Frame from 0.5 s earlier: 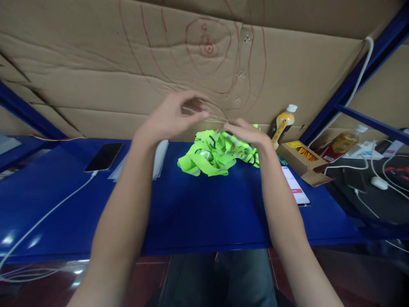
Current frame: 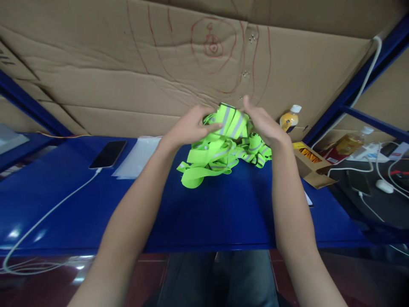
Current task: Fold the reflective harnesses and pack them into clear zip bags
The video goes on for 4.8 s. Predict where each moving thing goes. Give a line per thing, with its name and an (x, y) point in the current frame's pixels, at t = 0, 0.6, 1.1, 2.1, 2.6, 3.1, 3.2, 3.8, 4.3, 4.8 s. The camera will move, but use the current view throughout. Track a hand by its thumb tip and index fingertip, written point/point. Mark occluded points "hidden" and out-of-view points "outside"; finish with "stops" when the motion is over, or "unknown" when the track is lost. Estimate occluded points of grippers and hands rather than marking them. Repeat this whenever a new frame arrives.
neon green reflective harness with black buckle: (214, 145) (211, 151) (208, 135) (208, 132) (210, 139) (214, 136) (215, 134) (219, 125) (215, 136) (215, 141)
left hand: (225, 127)/(216, 128) (219, 131)/(220, 126) (204, 111)/(207, 107) (209, 112)/(210, 105) (218, 113)/(213, 111) (225, 109)/(223, 97) (224, 109)/(217, 96) (227, 98)/(216, 73) (217, 117)/(215, 107) (225, 118)/(224, 109)
right hand: (240, 99)/(229, 118) (226, 121)/(233, 115) (217, 125)/(233, 125) (223, 110)/(229, 112) (221, 113)/(233, 118) (227, 104)/(232, 103) (227, 103)/(235, 103) (241, 82)/(236, 84) (222, 116)/(236, 119) (224, 117)/(238, 121)

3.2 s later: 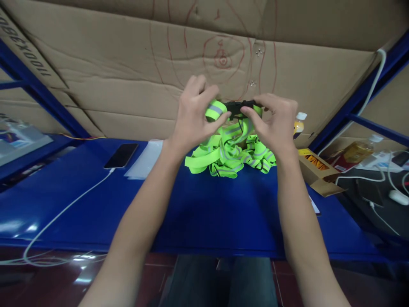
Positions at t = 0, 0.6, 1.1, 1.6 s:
neon green reflective harness with black buckle: (222, 139) (227, 130) (223, 140) (222, 145)
left hand: (232, 116)/(226, 104) (235, 106)/(227, 84) (226, 123)/(223, 114) (233, 124)/(232, 116)
right hand: (236, 110)/(243, 110) (249, 92)/(244, 93) (231, 122)/(243, 125) (231, 123)/(244, 126)

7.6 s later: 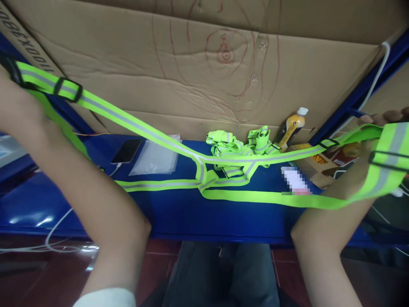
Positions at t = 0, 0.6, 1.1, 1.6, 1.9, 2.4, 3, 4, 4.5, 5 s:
neon green reflective harness with black buckle: hidden hidden (216, 175) (224, 177) (225, 177) (228, 178) (232, 161) (235, 158) (231, 155) (228, 162)

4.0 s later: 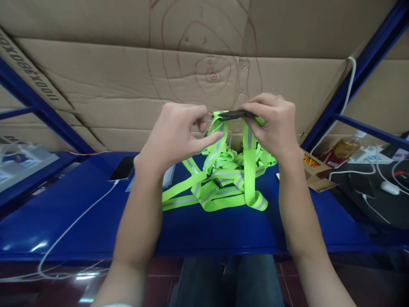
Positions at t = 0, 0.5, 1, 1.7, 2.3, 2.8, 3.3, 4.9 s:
neon green reflective harness with black buckle: (225, 169) (219, 167) (219, 173) (217, 173) (210, 166) (214, 161) (217, 163) (216, 155)
left hand: (226, 134)/(202, 135) (218, 112)/(211, 122) (219, 115)/(216, 135) (234, 143)/(224, 127) (215, 130)/(208, 126) (231, 136)/(230, 126) unknown
right hand: (244, 114)/(235, 113) (229, 125)/(215, 101) (231, 130)/(228, 133) (224, 148)/(234, 148) (216, 140)/(209, 122) (218, 150)/(225, 145) (222, 144)/(233, 144) (224, 134)/(209, 128)

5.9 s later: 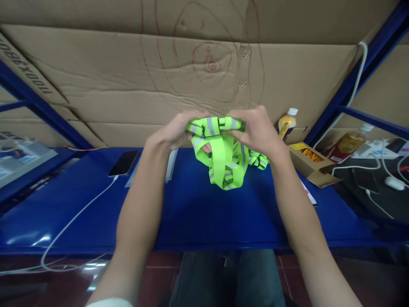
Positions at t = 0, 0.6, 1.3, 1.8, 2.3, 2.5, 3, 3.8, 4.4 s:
neon green reflective harness with black buckle: (219, 145) (221, 138) (226, 136) (215, 138) (223, 135) (224, 137) (222, 119) (219, 130) (218, 119)
left hand: (215, 111)/(209, 131) (224, 131)/(224, 110) (235, 122)/(224, 119) (219, 128)/(212, 126) (229, 139)/(226, 125) (230, 139)/(227, 125) (215, 122)/(206, 105) (213, 126)/(213, 119) (204, 116)/(201, 106)
right hand: (225, 131)/(229, 131) (225, 136)/(228, 131) (225, 130)/(235, 129) (219, 141)/(208, 124) (227, 148)/(240, 141) (230, 154)/(252, 146) (232, 116)/(233, 117) (241, 126)/(236, 109) (235, 118)/(240, 106)

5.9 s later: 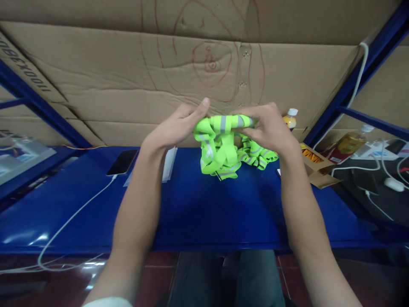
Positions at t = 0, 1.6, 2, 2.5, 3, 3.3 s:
neon green reflective harness with black buckle: (220, 132) (219, 129) (224, 122) (221, 131) (211, 132) (220, 130)
left hand: (220, 106)/(215, 131) (206, 116)/(210, 121) (220, 126)/(214, 128) (221, 101)/(218, 117) (223, 118)/(215, 124) (221, 143)/(218, 127)

